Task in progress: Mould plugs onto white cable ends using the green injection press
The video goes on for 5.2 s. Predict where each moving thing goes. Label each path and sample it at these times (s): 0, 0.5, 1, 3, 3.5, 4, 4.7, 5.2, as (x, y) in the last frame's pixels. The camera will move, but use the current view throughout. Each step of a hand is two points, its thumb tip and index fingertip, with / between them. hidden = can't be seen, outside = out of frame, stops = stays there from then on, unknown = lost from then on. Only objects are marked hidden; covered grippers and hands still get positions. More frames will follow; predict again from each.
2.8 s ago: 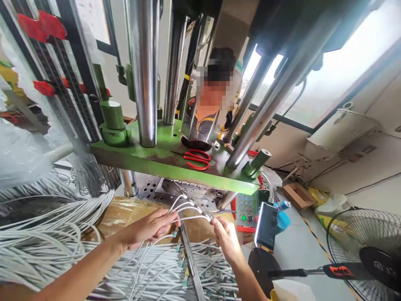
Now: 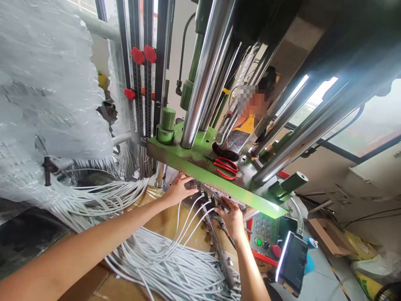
small bunch of white cables: (191, 217) (192, 210) (193, 204) (190, 210) stops

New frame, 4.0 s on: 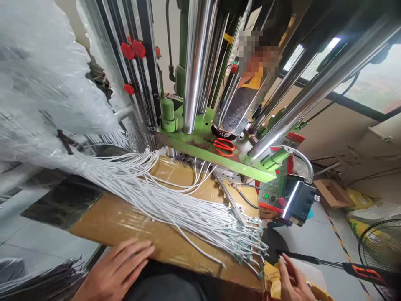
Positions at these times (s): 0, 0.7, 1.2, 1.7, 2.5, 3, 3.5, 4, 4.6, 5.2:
metal connector holder bar: (229, 198) (229, 198) (229, 198) (229, 198) (225, 186) (219, 199) (213, 206) (215, 208) (215, 206) (215, 205)
small bunch of white cables: hidden hidden (195, 218) (192, 239) (183, 220) (183, 227) (195, 230) (192, 216) (193, 218) (196, 221)
left hand: (140, 261)/(155, 248) (192, 204)/(186, 210) (187, 223)/(185, 219) (179, 244)/(166, 256) (198, 222)/(195, 227) (195, 226)/(201, 228) (200, 229)/(210, 232) (205, 214)/(205, 217) (202, 215)/(203, 219) (198, 215)/(206, 218)

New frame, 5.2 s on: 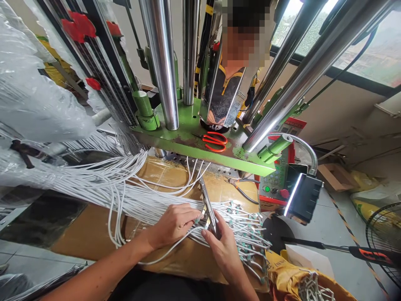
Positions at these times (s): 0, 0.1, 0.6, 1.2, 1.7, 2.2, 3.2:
metal connector holder bar: (209, 207) (209, 206) (208, 206) (209, 206) (209, 206) (209, 206) (221, 208)
small bunch of white cables: (190, 225) (190, 225) (182, 213) (185, 211) (187, 211) (187, 211) (195, 211)
left hand: (193, 217)/(202, 220) (193, 217)/(202, 220) (194, 202)/(200, 202) (192, 201)/(198, 206) (192, 203)/(201, 206) (192, 203)/(201, 204) (203, 198)/(209, 199)
right hand: (204, 229)/(210, 209) (204, 229)/(210, 209) (204, 227)/(209, 207) (204, 227)/(209, 208) (204, 227)/(209, 208) (205, 227)/(209, 208) (219, 234)/(222, 213)

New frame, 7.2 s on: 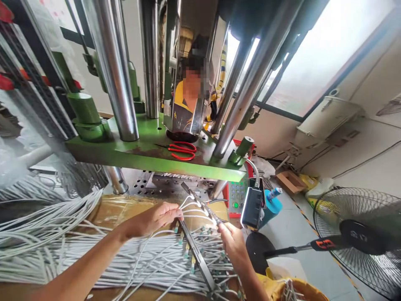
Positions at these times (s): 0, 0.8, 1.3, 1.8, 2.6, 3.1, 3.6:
metal connector holder bar: (196, 253) (196, 253) (196, 253) (188, 242) (176, 183) hidden hidden
metal connector holder bar: (202, 206) (214, 238) (202, 226) (193, 221) stops
small bunch of white cables: (185, 210) (189, 224) (98, 214) (80, 189) hidden hidden hidden
small bunch of white cables: (166, 247) (166, 247) (166, 247) (162, 267) (164, 212) (164, 203) (164, 196)
left hand: (181, 212)/(180, 222) (186, 225)/(182, 238) (102, 222)/(103, 234) (75, 164)/(83, 161) (165, 185)/(160, 173) unknown
right hand: (220, 223)/(219, 236) (226, 240)/(221, 255) (218, 244)/(219, 242) (201, 269)/(198, 249) (189, 193)/(191, 183) unknown

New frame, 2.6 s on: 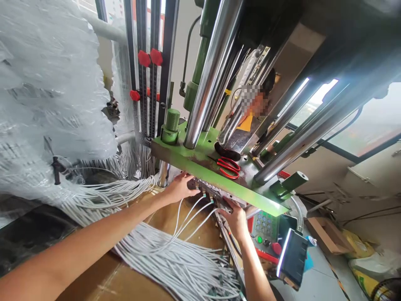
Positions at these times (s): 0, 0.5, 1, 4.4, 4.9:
small bunch of white cables: (192, 217) (192, 208) (193, 201) (188, 206) (188, 206)

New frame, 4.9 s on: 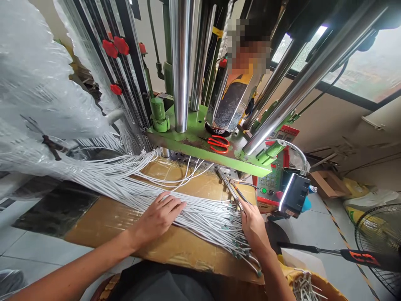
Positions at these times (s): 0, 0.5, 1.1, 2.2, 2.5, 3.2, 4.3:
metal connector holder bar: (229, 187) (229, 187) (229, 187) (222, 182) (224, 183) hidden (211, 198)
small bunch of white cables: hidden hidden (192, 223) (182, 223) (177, 217) (191, 230) (185, 210)
left hand: (177, 209)/(188, 205) (185, 200)/(182, 204) (176, 231)/(171, 239) (198, 224)/(196, 228) (194, 217)/(196, 216) (194, 230)/(209, 229) (198, 206)/(198, 210)
right hand: (243, 211)/(238, 199) (234, 193)/(230, 186) (231, 211)/(224, 201) (231, 197)/(228, 190) (241, 200)/(235, 193) unknown

